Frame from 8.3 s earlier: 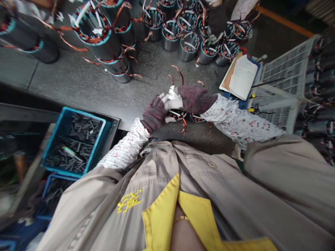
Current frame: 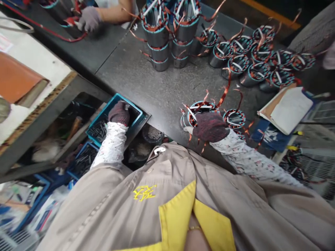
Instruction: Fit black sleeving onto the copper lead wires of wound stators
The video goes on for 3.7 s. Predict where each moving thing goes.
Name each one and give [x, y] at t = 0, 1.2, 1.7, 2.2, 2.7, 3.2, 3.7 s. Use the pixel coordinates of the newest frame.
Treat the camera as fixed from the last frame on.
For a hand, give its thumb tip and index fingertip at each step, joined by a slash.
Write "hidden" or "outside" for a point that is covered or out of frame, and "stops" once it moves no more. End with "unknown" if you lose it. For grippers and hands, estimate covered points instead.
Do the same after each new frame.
short black sleeving piece: hidden hidden hidden [160, 118] [177, 117] [181, 117] [183, 117]
left hand: [131, 107]/[130, 106] [167, 117]/[169, 107] [125, 115]/[125, 111] [163, 115]/[158, 113] [177, 118]/[175, 116] [178, 118]/[177, 116] [179, 118]/[179, 117]
right hand: [186, 129]/[192, 122] [193, 133]/[195, 122] [191, 132]/[193, 122] [194, 130]/[194, 120] [194, 128]/[195, 119] unknown

